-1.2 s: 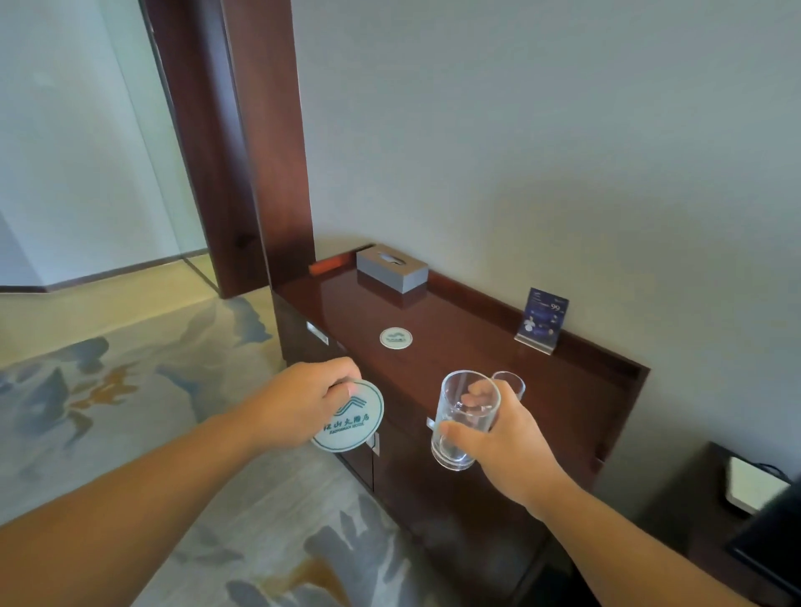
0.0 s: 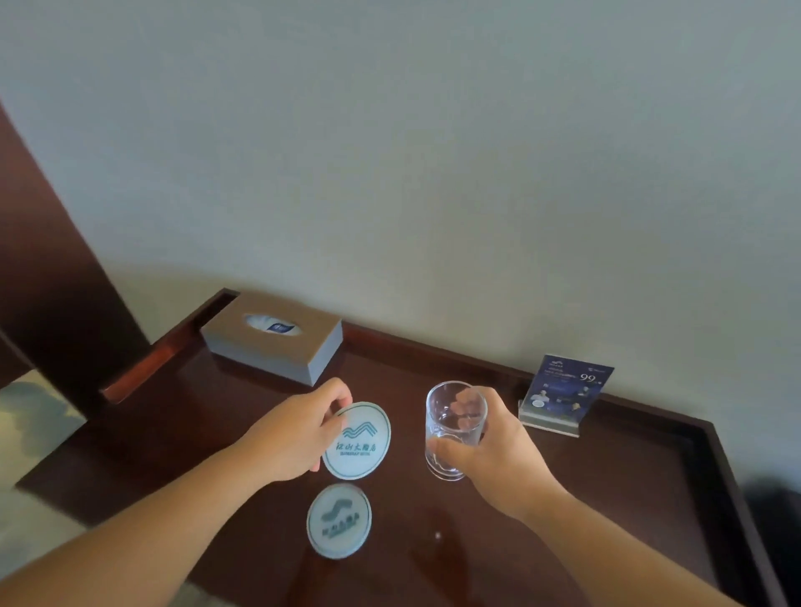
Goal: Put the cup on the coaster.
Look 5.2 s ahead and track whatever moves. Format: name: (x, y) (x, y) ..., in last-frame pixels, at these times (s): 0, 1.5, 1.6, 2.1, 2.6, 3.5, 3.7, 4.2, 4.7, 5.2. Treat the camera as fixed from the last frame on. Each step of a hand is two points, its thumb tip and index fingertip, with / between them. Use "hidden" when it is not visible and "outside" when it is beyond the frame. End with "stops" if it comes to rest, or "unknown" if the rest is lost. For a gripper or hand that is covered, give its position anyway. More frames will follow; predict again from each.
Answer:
round white coaster with green logo: (355, 441) (385, 371) stops
clear drinking glass: (453, 431) (441, 378) (438, 376) (430, 368) (393, 345) stops
left hand: (345, 413)/(347, 414) (367, 360)/(371, 357) (368, 360)/(372, 357) (370, 361)/(372, 357) (356, 348)/(359, 344) (355, 350)/(359, 347) (360, 361)/(363, 361) (351, 436)/(353, 438) (338, 520)/(342, 526) (425, 565)/(429, 572)
right hand: (429, 443)/(453, 398) (416, 379)/(444, 360) (413, 377)/(441, 358) (407, 368)/(432, 349) (375, 347)/(397, 328) (400, 382)/(435, 355) (408, 407)/(445, 378) (427, 507)/(468, 458) outside/(491, 551) outside

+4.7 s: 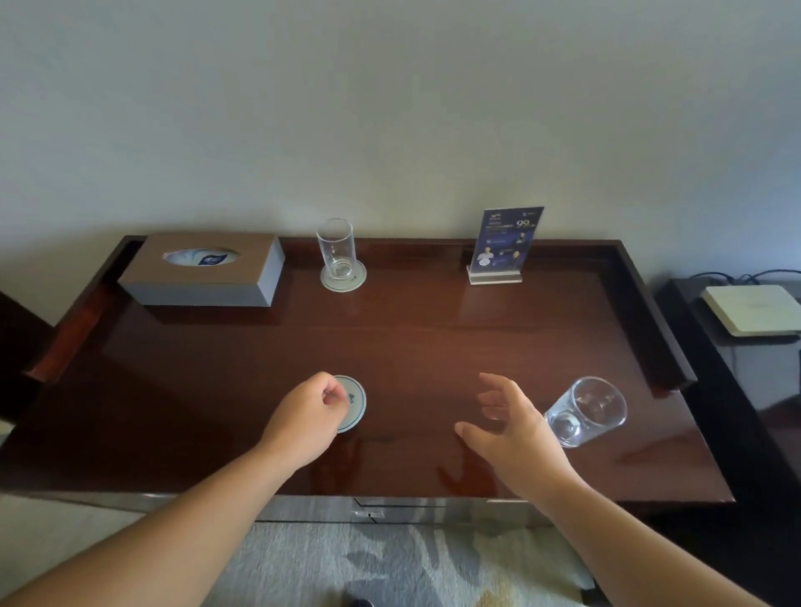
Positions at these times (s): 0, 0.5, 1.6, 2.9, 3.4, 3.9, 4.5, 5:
round white coaster with green logo: (343, 403) (343, 403) (336, 405) (363, 327) (395, 288) (410, 277) (410, 272) (409, 261)
clear drinking glass: (584, 412) (584, 412) (481, 380) (438, 313) (463, 270) (467, 257) (462, 252) (439, 244)
left hand: (341, 398)/(346, 401) (426, 404)/(430, 407) (324, 413)/(315, 400) (339, 314)/(348, 308) (374, 292)/(380, 279) (388, 278)/(389, 269) (387, 282)/(389, 271) (387, 273)/(386, 265)
right hand: (453, 425)/(476, 374) (537, 455)/(557, 453) (458, 395)/(484, 351) (414, 325)/(442, 290) (443, 278)/(461, 254) (450, 263)/(464, 246) (446, 259)/(460, 241) (422, 252)/(437, 229)

